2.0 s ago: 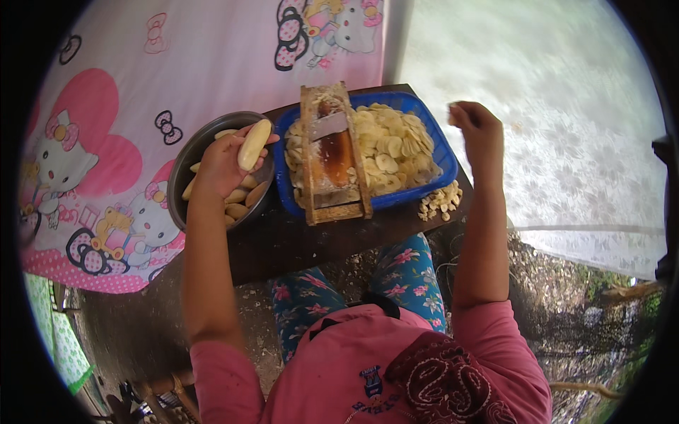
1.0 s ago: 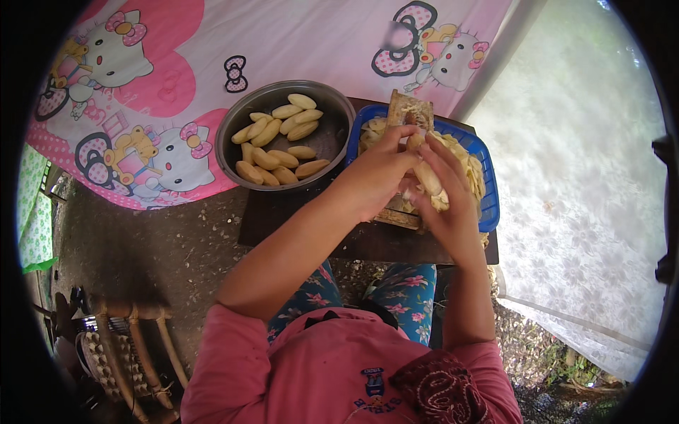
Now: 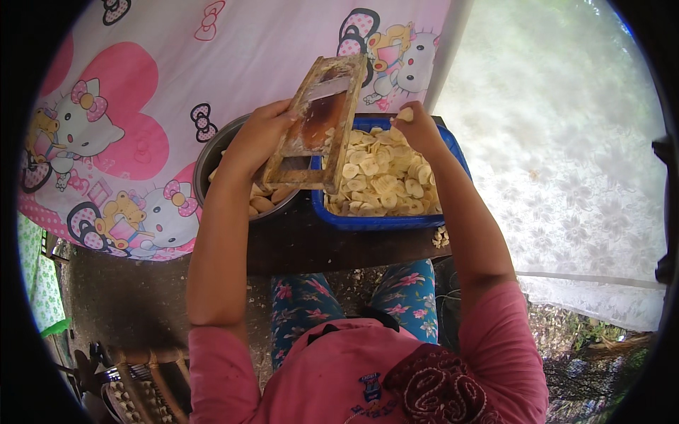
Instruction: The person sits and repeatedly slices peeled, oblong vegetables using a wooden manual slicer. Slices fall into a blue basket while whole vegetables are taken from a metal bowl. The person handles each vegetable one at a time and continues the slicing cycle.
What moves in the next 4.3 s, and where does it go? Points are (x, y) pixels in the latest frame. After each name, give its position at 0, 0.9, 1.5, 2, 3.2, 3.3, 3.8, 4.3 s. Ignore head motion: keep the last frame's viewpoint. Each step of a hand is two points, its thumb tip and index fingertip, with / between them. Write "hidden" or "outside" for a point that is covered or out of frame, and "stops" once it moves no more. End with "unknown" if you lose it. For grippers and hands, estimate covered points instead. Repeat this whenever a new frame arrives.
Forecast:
peeled pale yellow banana: (405, 116) (377, 180) (384, 179) (378, 177) (368, 116) (368, 116) (366, 122) (367, 122)
wooden slicer with metal blade: (316, 122) (354, 184) (351, 171) stops
left hand: (295, 116)/(305, 108) (340, 193)/(325, 167) (335, 178)/(325, 156) (339, 181)/(325, 150) stops
right hand: (392, 122)/(405, 110) (369, 185)/(379, 151) (373, 190)/(383, 156) (369, 172)/(378, 143) (364, 130)/(371, 108) (362, 130)/(370, 107) (362, 135)/(369, 111) (360, 136)/(368, 110)

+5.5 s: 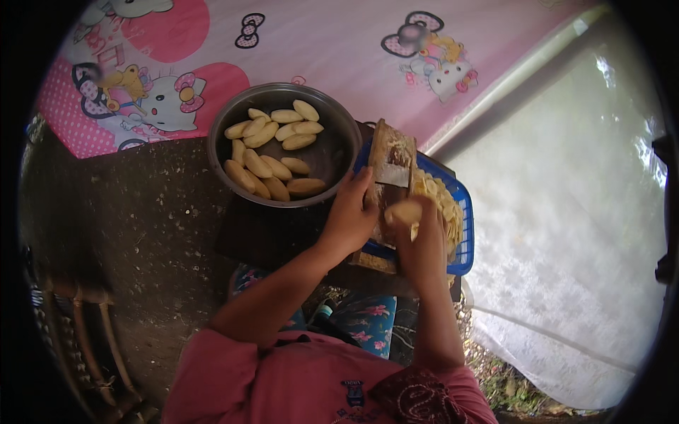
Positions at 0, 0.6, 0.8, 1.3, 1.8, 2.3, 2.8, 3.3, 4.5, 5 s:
peeled pale yellow banana: (403, 213) (412, 159) (411, 184) (405, 195) (406, 201) (402, 217) (405, 220) (405, 226) (404, 149) (406, 154)
right hand: (399, 209)/(416, 188) (405, 172)/(418, 155) (405, 189)/(418, 170) (399, 198)/(413, 178) (401, 200)/(412, 179) (396, 218)/(407, 195) (402, 221)/(411, 196) (402, 220)/(412, 198) (399, 159)/(408, 142) (402, 164)/(409, 149)

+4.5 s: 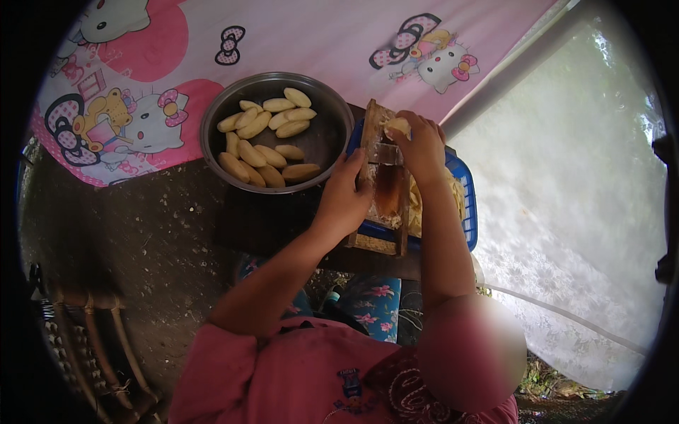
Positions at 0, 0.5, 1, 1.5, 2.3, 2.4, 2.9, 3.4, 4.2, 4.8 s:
peeled pale yellow banana: (397, 127) (399, 132) (399, 135) (403, 135) (398, 140) (398, 140) (391, 139) (400, 142) (398, 163) (397, 139)
right hand: (392, 137)/(400, 120) (396, 142)/(402, 127) (397, 148)/(403, 131) (400, 145)/(405, 129) (397, 143)/(401, 131) (397, 142)/(402, 128) (389, 145)/(396, 131) (399, 151)/(404, 136) (395, 174)/(403, 152) (394, 149)/(401, 131)

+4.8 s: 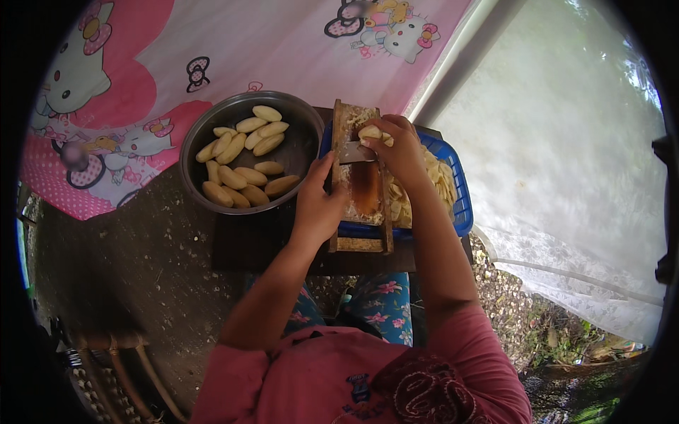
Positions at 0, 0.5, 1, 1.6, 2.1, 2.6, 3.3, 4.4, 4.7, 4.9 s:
peeled pale yellow banana: (370, 134) (367, 130) (371, 130) (363, 191) (368, 189) (373, 180) (368, 150) (372, 188) (370, 144) (371, 188)
right hand: (369, 144)/(373, 125) (364, 138)/(368, 120) (368, 141)/(372, 121) (364, 202)/(364, 178) (372, 199)/(370, 175) (373, 188)/(372, 168) (366, 159)/(368, 142) (371, 194)/(373, 174) (366, 149)/(371, 133) (367, 193)/(372, 175)

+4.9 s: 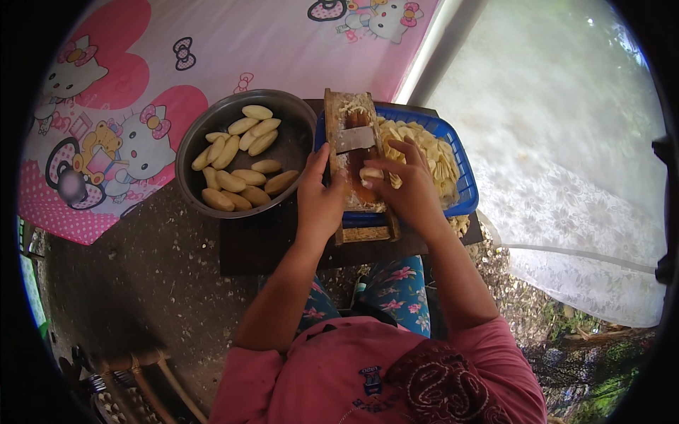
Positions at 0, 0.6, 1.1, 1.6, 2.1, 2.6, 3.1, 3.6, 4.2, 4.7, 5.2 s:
peeled pale yellow banana: (371, 174) (369, 154) (369, 144) (365, 126) stops
wooden slicer with metal blade: (358, 165) (356, 166) (355, 166) (355, 165) (359, 163) (356, 163) (359, 160) (358, 163) (349, 170) (352, 157) (378, 160)
left hand: (339, 169)/(325, 143) (339, 171)/(328, 147) (336, 170)/(325, 147) (335, 168)/(323, 143) (342, 171)/(329, 144) (342, 173)/(328, 147) (343, 170)/(330, 145) (343, 168)/(328, 144) (325, 187)/(313, 168) (322, 168)/(316, 150) (343, 169)/(333, 156)
right hand: (367, 180)/(370, 161) (364, 162)/(364, 144) (359, 154)/(361, 138) (357, 130)/(355, 117) (370, 135)/(367, 120) (391, 208)/(384, 184) (389, 214)/(372, 194) (384, 220)/(377, 211) (478, 196)/(476, 190) (378, 147)/(371, 124) (425, 128)/(424, 118)

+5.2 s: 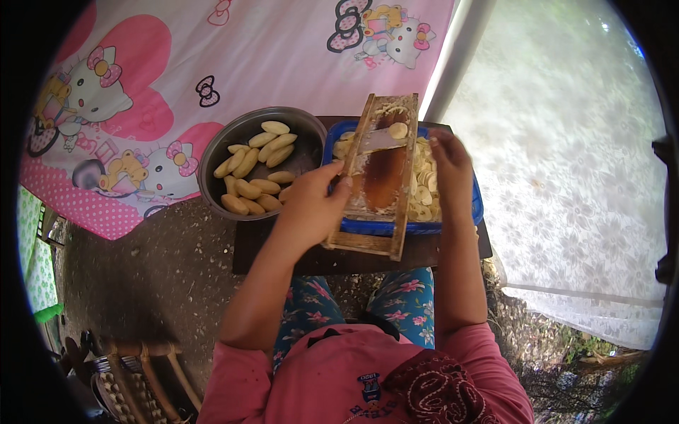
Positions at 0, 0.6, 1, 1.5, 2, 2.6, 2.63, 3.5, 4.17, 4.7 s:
peeled pale yellow banana: (398, 130) (425, 155) (424, 160) (423, 156) (426, 167) (424, 177) (423, 171) (425, 170) (425, 162) hidden
wooden slicer with metal blade: (379, 172) (414, 175) stops
left hand: (345, 180)/(339, 168) (397, 184)/(385, 172) (398, 187)/(386, 170) (400, 186)/(388, 169) (398, 188)/(386, 169) stops
right hand: (430, 141)/(429, 132) (427, 160)/(427, 147) (422, 164)/(426, 155) (427, 162)/(426, 149) (424, 172)/(429, 161) (421, 181)/(427, 168) (422, 175)/(427, 164) (425, 175)/(428, 165) (419, 165)/(424, 162) (422, 157)/(414, 149)

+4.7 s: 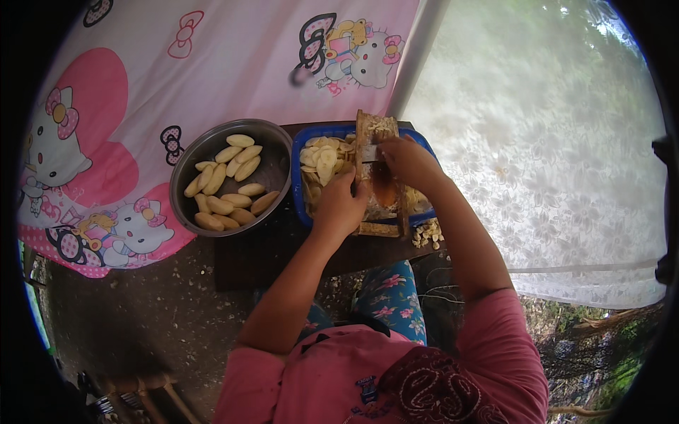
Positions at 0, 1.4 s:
left hand: (363, 185)/(352, 172) (213, 173)/(215, 160)
right hand: (387, 155)/(379, 148) (462, 213)/(464, 203)

